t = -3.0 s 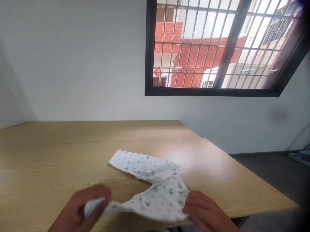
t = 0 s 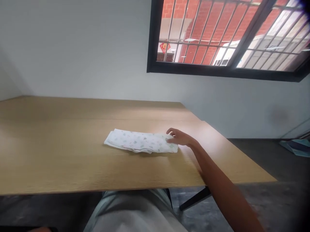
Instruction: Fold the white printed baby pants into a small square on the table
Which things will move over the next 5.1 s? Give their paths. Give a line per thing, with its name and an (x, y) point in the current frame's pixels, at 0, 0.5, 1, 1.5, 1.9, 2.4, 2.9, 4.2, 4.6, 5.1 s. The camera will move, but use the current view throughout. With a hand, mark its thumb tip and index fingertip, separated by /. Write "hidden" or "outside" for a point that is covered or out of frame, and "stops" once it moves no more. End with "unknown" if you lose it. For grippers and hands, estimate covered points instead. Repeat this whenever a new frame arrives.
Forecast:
white printed baby pants: (141, 141) (141, 142) (142, 140) (142, 141) (129, 143) (138, 141) (138, 139) (137, 139) (135, 136) (137, 138)
right hand: (167, 141)/(167, 135) (167, 140)/(166, 135) (166, 137)/(166, 130) (165, 115)/(161, 116) (130, 139)/(131, 132) (143, 147)/(141, 139) (128, 135)/(129, 132) (146, 149)/(146, 136) (145, 152)/(142, 145) (145, 133)/(147, 137)

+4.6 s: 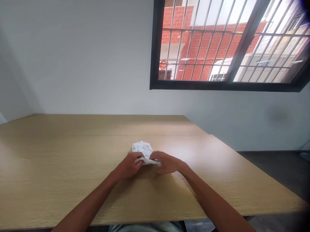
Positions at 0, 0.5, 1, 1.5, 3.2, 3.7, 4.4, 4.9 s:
white printed baby pants: (144, 153) (146, 156) (149, 159) (151, 158) hidden (186, 205) (163, 158) (156, 172)
left hand: (141, 162)/(144, 162) (141, 154)/(140, 149) (142, 157)/(142, 149) (155, 170)/(161, 159) unknown
right hand: (155, 172)/(152, 164) (154, 150)/(156, 154) (157, 153)/(157, 150) (145, 160)/(143, 149) outside (177, 159)/(200, 166) (169, 121)/(171, 117) (159, 149)/(155, 144)

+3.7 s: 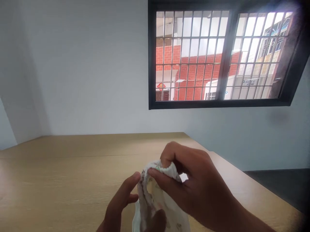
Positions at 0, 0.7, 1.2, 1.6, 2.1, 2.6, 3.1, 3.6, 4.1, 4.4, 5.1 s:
white printed baby pants: (160, 200) (160, 177) (156, 195) (151, 188) (152, 197) (148, 188) (148, 178) (148, 181) (148, 181) (147, 177) (147, 177)
right hand: (155, 169)/(169, 173) (163, 140)/(164, 136) (158, 168)/(154, 163) (163, 169)/(165, 168) (180, 201)/(176, 187) (189, 224)/(180, 207) (171, 163)/(175, 168) (170, 166)/(174, 166) (153, 163)/(155, 162) (137, 178)/(137, 170) (159, 171)/(161, 163)

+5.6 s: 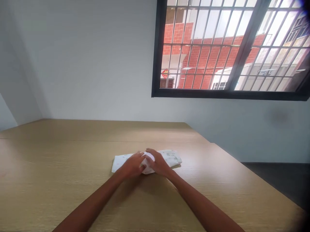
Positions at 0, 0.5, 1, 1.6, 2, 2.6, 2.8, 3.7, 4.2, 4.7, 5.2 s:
white printed baby pants: (147, 162) (147, 162) (150, 164) (145, 168) (140, 169) (144, 170) (144, 170) (144, 170) (149, 170) (136, 176) (144, 166)
left hand: (143, 164)/(146, 156) (138, 165)/(137, 154) (138, 166)/(139, 157) (134, 146)/(143, 153) (138, 159)/(136, 148) unknown
right hand: (149, 155)/(147, 152) (162, 156)/(164, 151) (173, 157)/(175, 154) (155, 145)/(152, 145) (146, 185)/(141, 166) (144, 161)/(144, 154) (141, 168)/(141, 158) (144, 164)/(146, 155) (157, 163)/(159, 159) (152, 184)/(146, 179) (151, 154)/(154, 158)

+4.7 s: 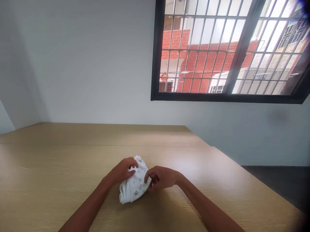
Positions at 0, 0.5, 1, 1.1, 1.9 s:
white printed baby pants: (135, 181) (144, 170) (144, 172) stops
left hand: (134, 169)/(138, 166) (136, 165)/(143, 171) (140, 165)/(142, 161) (142, 166)/(146, 162) (145, 173)/(135, 159)
right hand: (152, 190)/(146, 184) (151, 158)/(154, 162) (152, 163)/(152, 159) (153, 162)/(151, 155) (150, 164)/(156, 155)

